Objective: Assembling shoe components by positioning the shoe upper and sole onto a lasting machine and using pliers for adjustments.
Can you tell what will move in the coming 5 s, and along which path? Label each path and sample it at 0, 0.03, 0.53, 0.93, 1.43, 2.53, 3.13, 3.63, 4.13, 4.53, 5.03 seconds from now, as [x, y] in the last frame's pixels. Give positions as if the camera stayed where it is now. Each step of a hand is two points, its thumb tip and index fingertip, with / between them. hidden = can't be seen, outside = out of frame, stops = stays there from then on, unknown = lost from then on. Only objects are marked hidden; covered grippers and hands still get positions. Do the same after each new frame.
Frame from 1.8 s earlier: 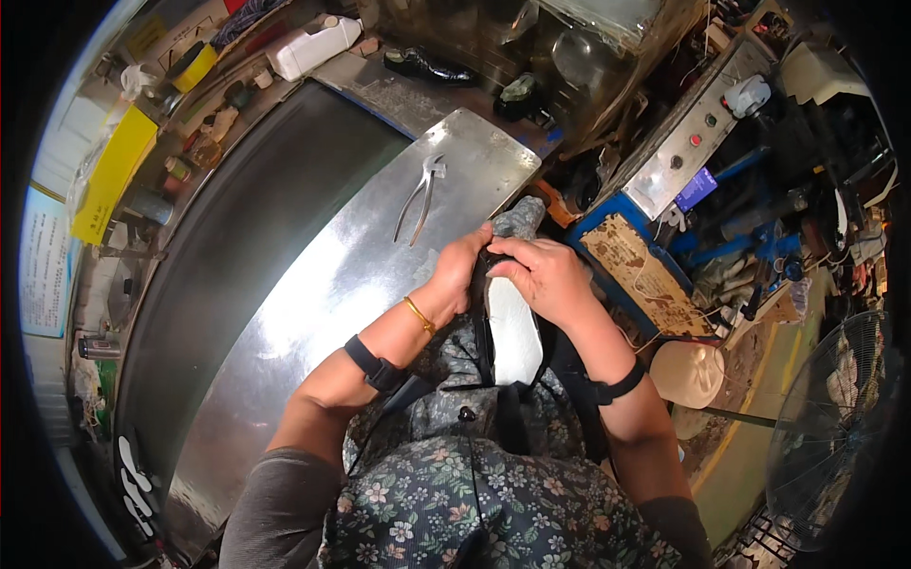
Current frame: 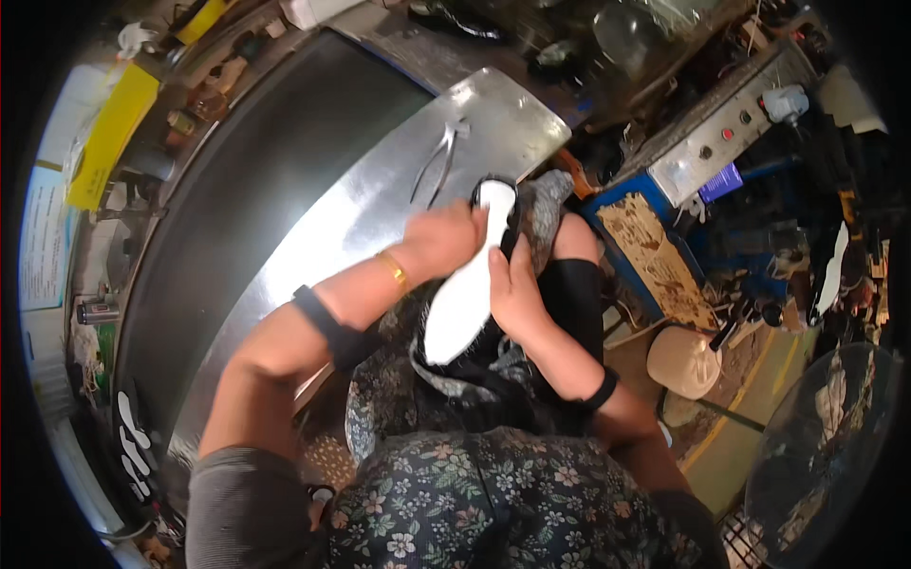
metal lasting pliers: [443, 158] [443, 158] [443, 158] [443, 158] [443, 158] [433, 141] [614, 222] [597, 394] [629, 345] [597, 378] [601, 363]
glossy black shoe with white insole: [468, 282] [473, 281] [482, 233] [376, 222] [375, 232] [378, 228] [498, 377] [519, 360] [523, 359] [522, 363] [523, 354]
glossy black shoe with white insole: [830, 270] [830, 270] [830, 270] [832, 259] [736, 213] [505, 54] stops
left hand: [487, 231]/[460, 226] [485, 238]/[458, 222] [466, 276]/[464, 266] [391, 315]/[375, 266] [526, 262]/[539, 251] [376, 211]/[352, 202] [527, 348]/[551, 314] [539, 362]/[551, 336] [547, 365]/[551, 339] [549, 363]/[553, 335] [550, 352]/[547, 333]
right hand: [496, 260]/[521, 238] [498, 261]/[520, 237] [528, 223]/[524, 201] [819, 252]/[833, 242] [702, 290]/[748, 257] [444, 154]/[467, 134] [614, 249]/[610, 262] [596, 428]/[585, 415] [611, 376]/[595, 376] [596, 405]/[582, 413] [597, 388]/[584, 401]

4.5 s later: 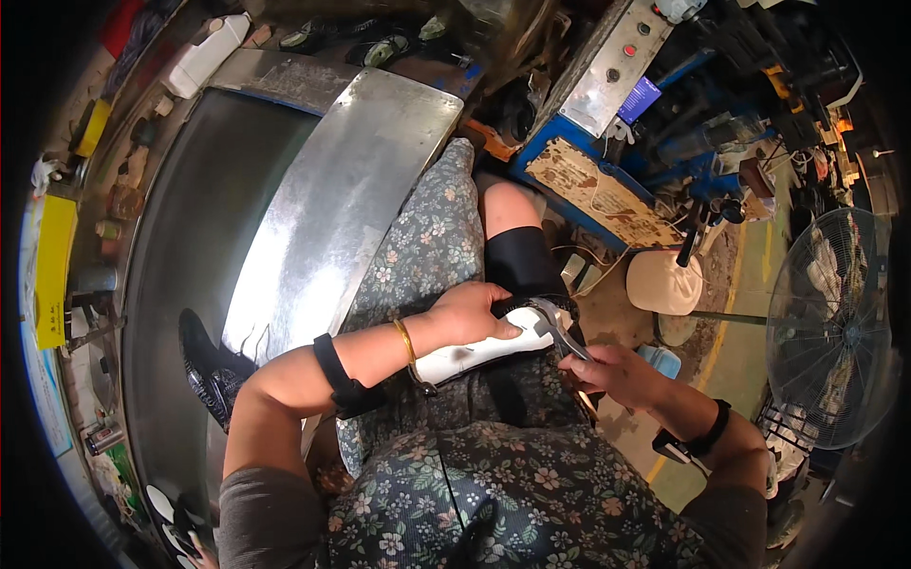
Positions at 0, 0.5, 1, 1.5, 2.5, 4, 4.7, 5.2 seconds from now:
metal lasting pliers: [564, 337] [561, 322] [543, 312] [540, 312] [546, 321] [545, 306] [329, 229] [329, 229]
glossy black shoe with white insole: [487, 346] [485, 337] [486, 332] [485, 335] [488, 335] [479, 338] [469, 326] [514, 268]
left hand: [515, 337]/[510, 307] [513, 325]/[505, 307] [511, 322]/[495, 305] [516, 322]/[492, 303] [510, 301]/[513, 292] [504, 341]/[489, 319] [423, 382]/[416, 313] [418, 214]/[408, 181]
right hand: [575, 363]/[565, 375] [569, 346]/[562, 362] [552, 327]/[547, 344] [546, 325]/[545, 343] [549, 346]/[557, 337] [538, 341]/[557, 347] [457, 271]/[445, 258] [559, 275]/[511, 262]

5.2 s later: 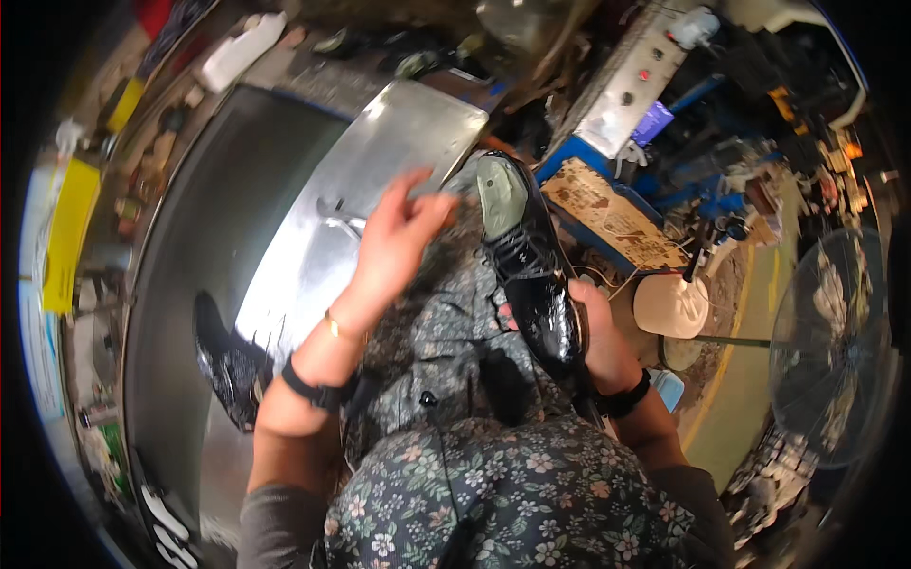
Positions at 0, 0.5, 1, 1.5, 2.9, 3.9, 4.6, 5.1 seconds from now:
glossy black shoe with white insole: [530, 270] [542, 257] [462, 293] [460, 301] [781, 152] hidden [802, 107] [802, 107]
glossy black shoe with white insole: [229, 363] [229, 363] [229, 363] [229, 363] [229, 363] [195, 403] [391, 286] [433, 261]
left hand: [443, 213]/[435, 184] [478, 202]/[505, 204] [422, 249]/[411, 273] [427, 271]/[410, 259] [431, 316]/[434, 290] [252, 341]/[222, 332] [407, 326]/[437, 302] [481, 221]/[453, 164]
right hand: [571, 280]/[526, 267] [546, 297]/[569, 232] [457, 310]/[461, 258] [455, 312]/[459, 256] [754, 176]/[777, 157] unknown

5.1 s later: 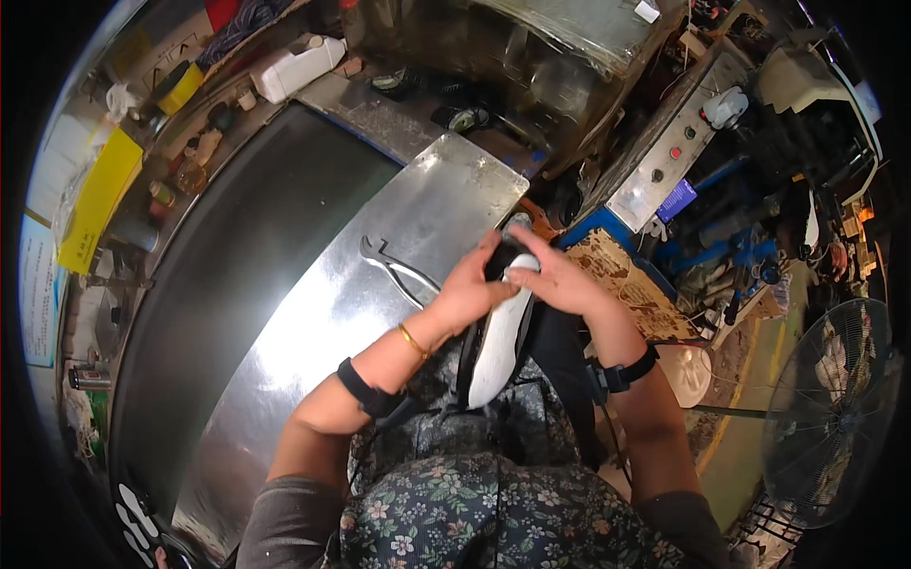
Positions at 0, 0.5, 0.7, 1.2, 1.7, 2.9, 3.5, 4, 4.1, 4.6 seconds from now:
glossy black shoe with white insole: [809, 220] [809, 220] [809, 220] [809, 220] [809, 220] [809, 220] [809, 220] [809, 220] [809, 220] [802, 253]
glossy black shoe with white insole: [498, 327] [487, 318] [490, 319] [487, 323] [487, 352] [492, 337] [487, 344] [491, 346] [474, 336] [333, 297]
left hand: [518, 285]/[498, 227] [504, 288]/[477, 242] [504, 294]/[482, 243] [501, 270]/[499, 226] [493, 303]/[486, 271] [477, 245]/[464, 275] [486, 303]/[470, 300] [482, 387]/[479, 361] [458, 364]/[457, 346] [393, 393]/[396, 364]
right hand: [515, 269]/[515, 234] [496, 267]/[490, 238] [496, 276]/[492, 247] [509, 309]/[505, 293] [493, 317]/[498, 326] [532, 245]/[512, 259] [512, 239]/[493, 254] [547, 237]/[510, 258] [564, 228]/[544, 235] [795, 257]/[808, 250]

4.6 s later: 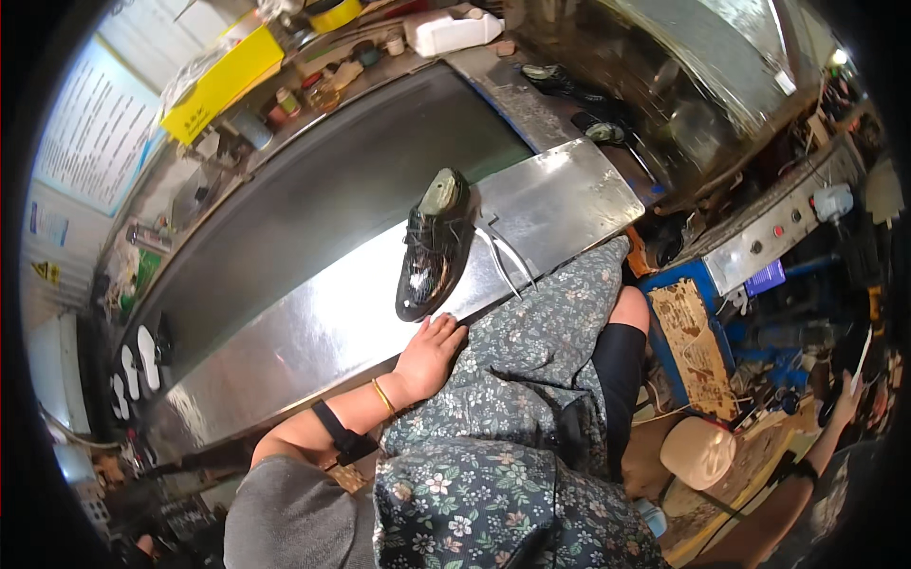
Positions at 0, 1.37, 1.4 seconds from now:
glossy black shoe with white insole: [854, 367] [642, 145] [642, 145]
left hand: [454, 354]/[469, 329] [444, 220]/[414, 194] [441, 215]/[411, 195]
right hand: [847, 371]/[859, 369] [594, 200]/[610, 181] [565, 218]/[579, 192]

